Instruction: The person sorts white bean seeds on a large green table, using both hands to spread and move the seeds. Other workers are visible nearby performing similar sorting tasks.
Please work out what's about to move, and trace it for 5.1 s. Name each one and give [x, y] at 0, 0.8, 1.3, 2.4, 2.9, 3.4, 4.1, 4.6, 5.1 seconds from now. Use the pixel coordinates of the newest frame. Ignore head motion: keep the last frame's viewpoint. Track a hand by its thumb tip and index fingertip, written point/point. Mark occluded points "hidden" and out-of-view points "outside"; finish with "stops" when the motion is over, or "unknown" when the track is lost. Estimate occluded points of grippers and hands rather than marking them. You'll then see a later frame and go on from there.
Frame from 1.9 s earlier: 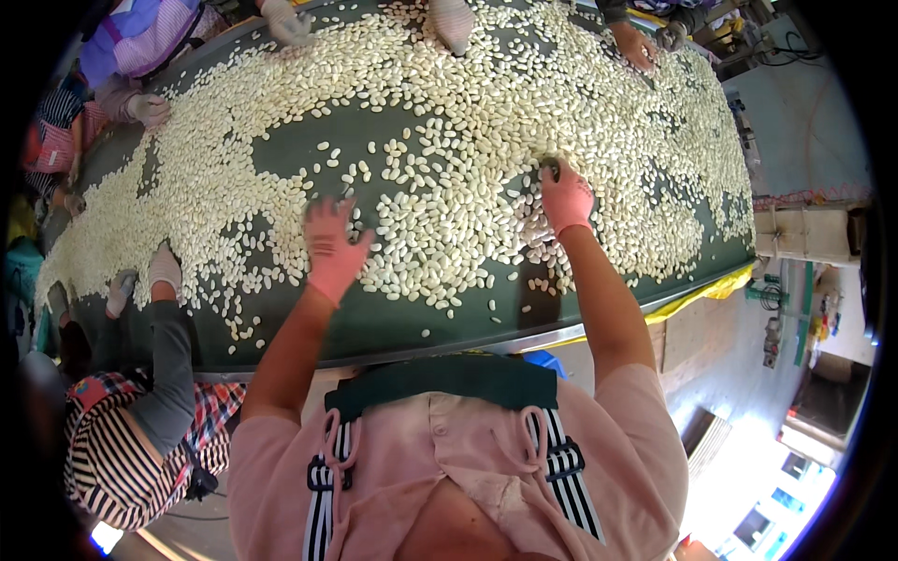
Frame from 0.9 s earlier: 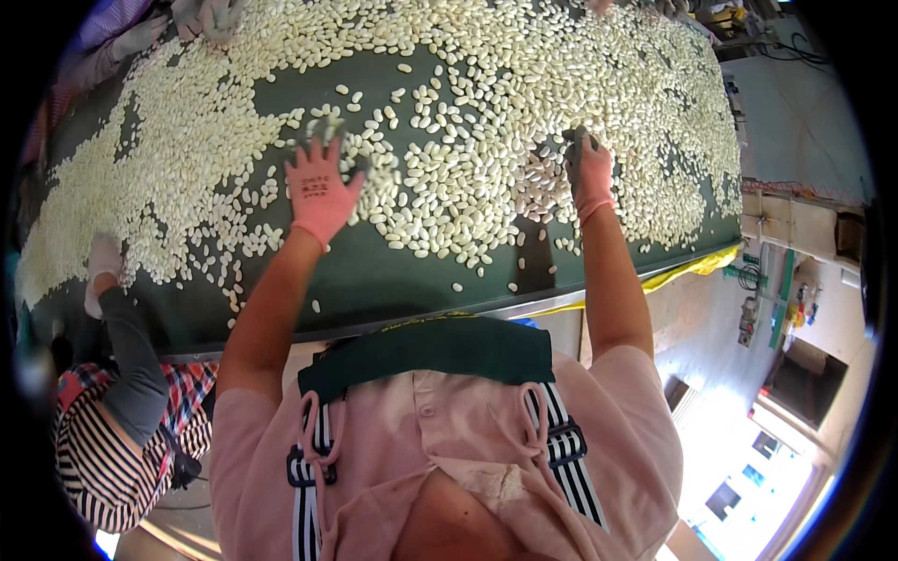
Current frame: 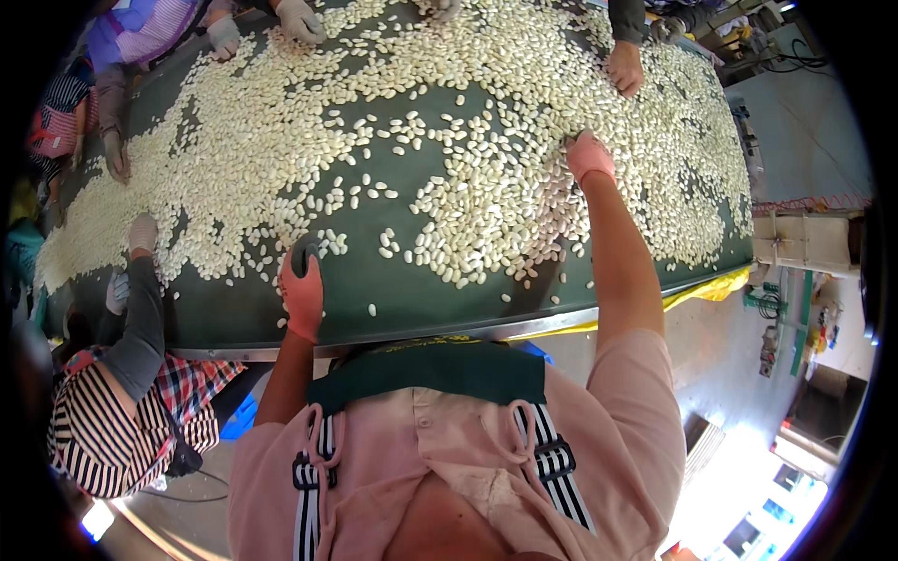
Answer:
white beans: [456, 161] [313, 152] [311, 175] [230, 212] [249, 159] [250, 153] [272, 137] [261, 132] [262, 146]
left hand: [309, 255]/[300, 241] [268, 216]/[256, 203] [303, 134]/[291, 115] [279, 257]/[267, 238] [264, 191]/[258, 176] [208, 158]/[196, 147] [171, 224]/[158, 212] [176, 227]/[163, 214] [178, 229]/[164, 216]
right hand: [572, 140]/[581, 143] [489, 120]/[483, 130] [499, 129]/[496, 118] [322, 294]/[316, 282] [359, 232]/[361, 216] [358, 239]/[357, 225] [325, 124]/[337, 121] [325, 69]/[337, 66] [330, 56]/[331, 63]

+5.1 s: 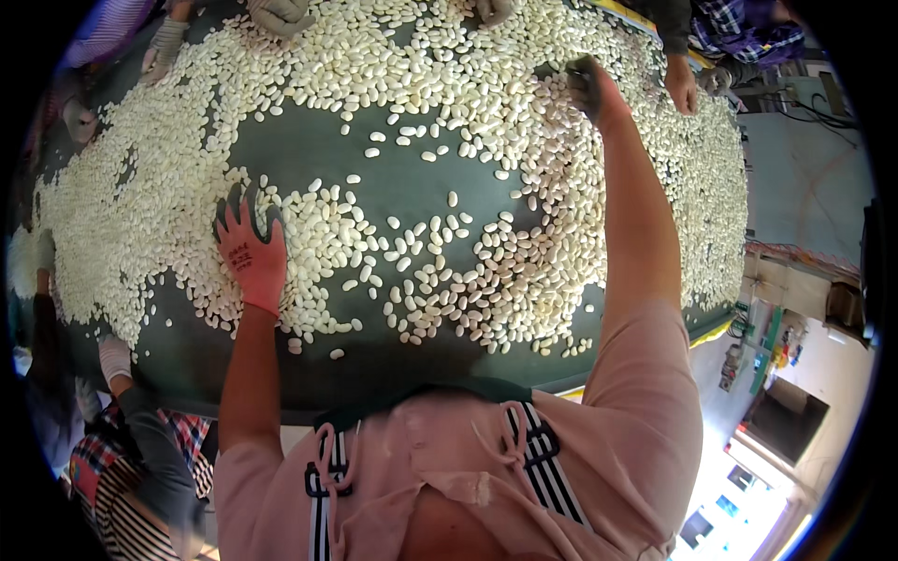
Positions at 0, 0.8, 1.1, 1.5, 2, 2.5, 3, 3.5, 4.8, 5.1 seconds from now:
white beans: [456, 133] [406, 235] [260, 221] [204, 198] [338, 170] [320, 215] [249, 259] [144, 294] [155, 172] [204, 209]
left hand: [272, 223]/[242, 199] [236, 284]/[214, 265] [324, 311]/[304, 278] [221, 241]/[196, 216] [168, 144]/[160, 132] [155, 209]/[136, 186] [246, 312]/[223, 270] [153, 321]/[133, 307] [139, 144]/[153, 124] [88, 178]/[82, 169]
right hand: [576, 67]/[573, 75] [574, 199]/[559, 205] [413, 303]/[405, 309] [469, 228]/[476, 213] [462, 233]/[469, 220] [464, 229]/[473, 215] [359, 307]/[359, 290] [287, 312]/[283, 295] [272, 283]/[269, 266] [277, 279]/[277, 262]

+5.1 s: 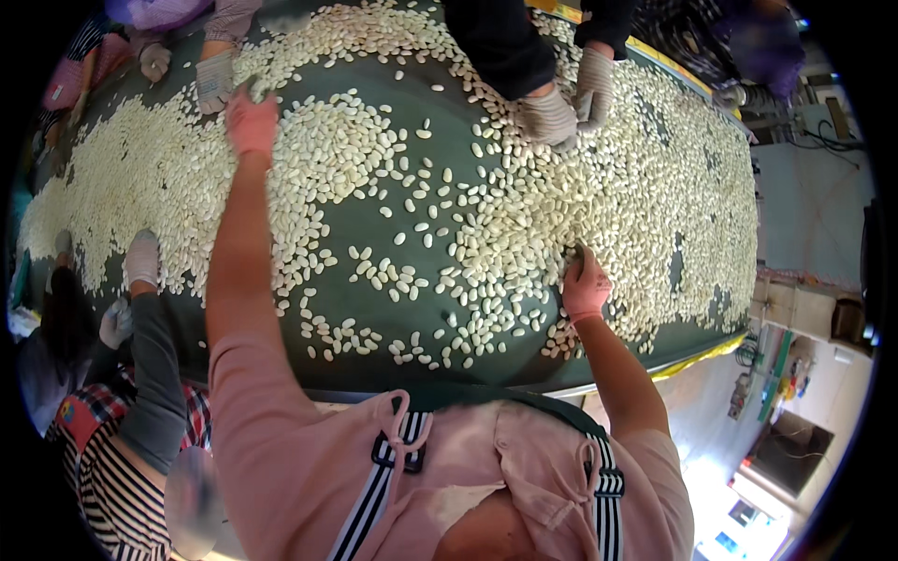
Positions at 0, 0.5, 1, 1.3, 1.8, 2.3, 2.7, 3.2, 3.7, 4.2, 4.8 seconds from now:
white beans: [463, 182] [462, 205] [463, 214] [428, 233] [399, 240] [348, 252] [286, 264] [209, 262] [225, 215] [197, 188] [278, 180]
handful of picked beans: hidden hidden hidden hidden hidden [478, 302] [428, 309] [365, 316] [308, 322] [289, 306] [270, 288]
left hand: [273, 94]/[258, 82] [275, 150]/[264, 136] [398, 284]/[392, 238] [338, 277]/[321, 249] [226, 301]/[221, 291] [211, 311]/[207, 297] [211, 280]/[211, 270] [194, 298]/[193, 286] [167, 251]/[155, 245] [195, 188]/[191, 173] [196, 175]/[190, 166]
right hand: [579, 258]/[578, 245] [578, 256]/[580, 242] [579, 236]/[584, 230] [576, 222]/[583, 222] [503, 239]/[503, 243] [479, 269]/[474, 284] [377, 291]/[379, 274] [386, 296]/[398, 282] [305, 291]/[301, 311] [326, 229]/[322, 221] [272, 256]/[259, 267]

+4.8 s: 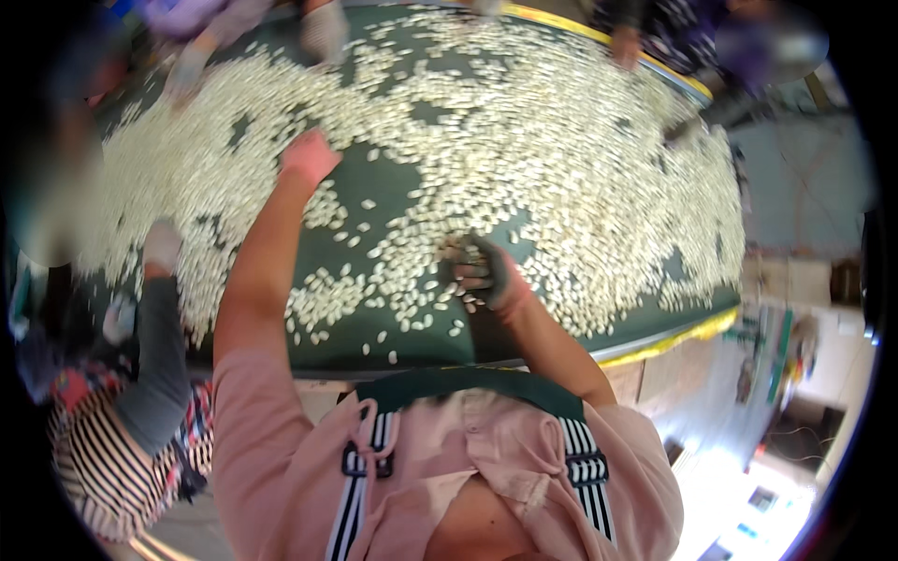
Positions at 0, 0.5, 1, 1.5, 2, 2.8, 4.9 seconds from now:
white beans: [442, 168] [449, 175] [410, 169] [408, 160] [471, 152] [438, 195] [294, 170]
handful of picked beans: [469, 268] hidden hidden hidden [433, 229] [445, 423] hidden
left hand: [335, 154]/[321, 144] [286, 203]/[258, 187] [347, 138]/[340, 125] [346, 120]/[329, 104] [444, 181]/[448, 144] [410, 277]/[415, 232] [194, 174]/[197, 164]
right hand: [471, 236]/[455, 246] [494, 195]/[484, 206] [502, 158]/[495, 162] [450, 165]/[447, 142] [441, 201]/[429, 217] [464, 405]/[453, 419] [393, 237]/[401, 224]

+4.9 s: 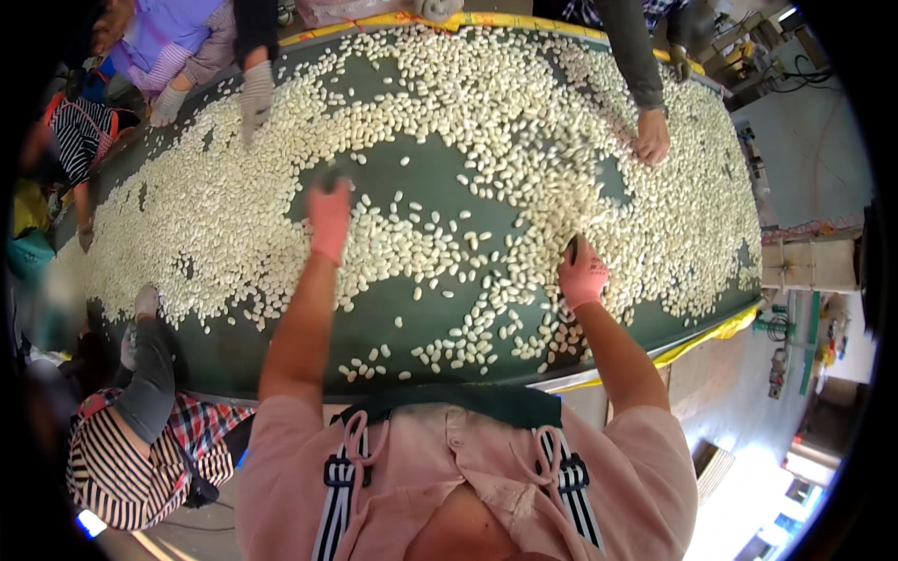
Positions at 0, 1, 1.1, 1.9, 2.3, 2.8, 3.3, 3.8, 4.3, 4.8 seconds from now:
white beans: [449, 182] [422, 230] [416, 234] [389, 257] [389, 257] [279, 205] [338, 192] [329, 214] [281, 249] [196, 254]
left hand: [340, 182]/[336, 172] [323, 283]/[311, 267] [316, 286]/[310, 270] [245, 342]/[246, 328] [245, 348]/[238, 338] [255, 267]/[247, 251] [292, 199]/[301, 184] [226, 241]/[215, 228] [232, 300]/[218, 285] [176, 301]/[162, 301]
right hand: [569, 245]/[573, 233] [567, 216]/[572, 210] [566, 215]/[573, 206] [530, 233]/[523, 240] [450, 309]/[460, 308] [364, 278]/[366, 263] [432, 250]/[436, 235] [422, 246]/[427, 233] [371, 293]/[378, 287] [291, 313]/[290, 297]

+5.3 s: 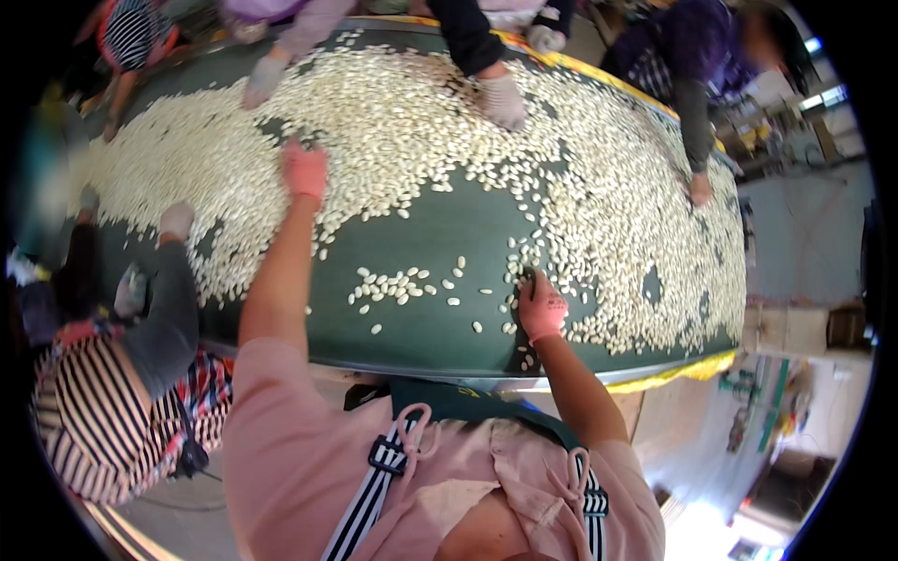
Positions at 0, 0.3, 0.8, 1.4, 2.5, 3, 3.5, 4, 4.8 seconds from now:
white beans: [428, 154] [450, 171] [462, 197] [479, 203] [368, 220] [329, 212] [261, 212] [255, 217] [317, 190]
left hand: [320, 141]/[305, 132] [380, 100]/[372, 94] [321, 129]/[310, 112] [459, 242]/[460, 202] [305, 234]/[293, 214] [241, 262]/[243, 250] [214, 273]/[213, 262] [189, 268]/[188, 257] [224, 170]/[203, 164]
right hand: [529, 284]/[533, 271] [529, 288]/[533, 275] [530, 287]/[534, 274] [594, 224]/[599, 220] [489, 230]/[497, 234] [480, 234]/[494, 232] [484, 241]/[500, 240] [483, 250]/[494, 246] [386, 240]/[395, 232]

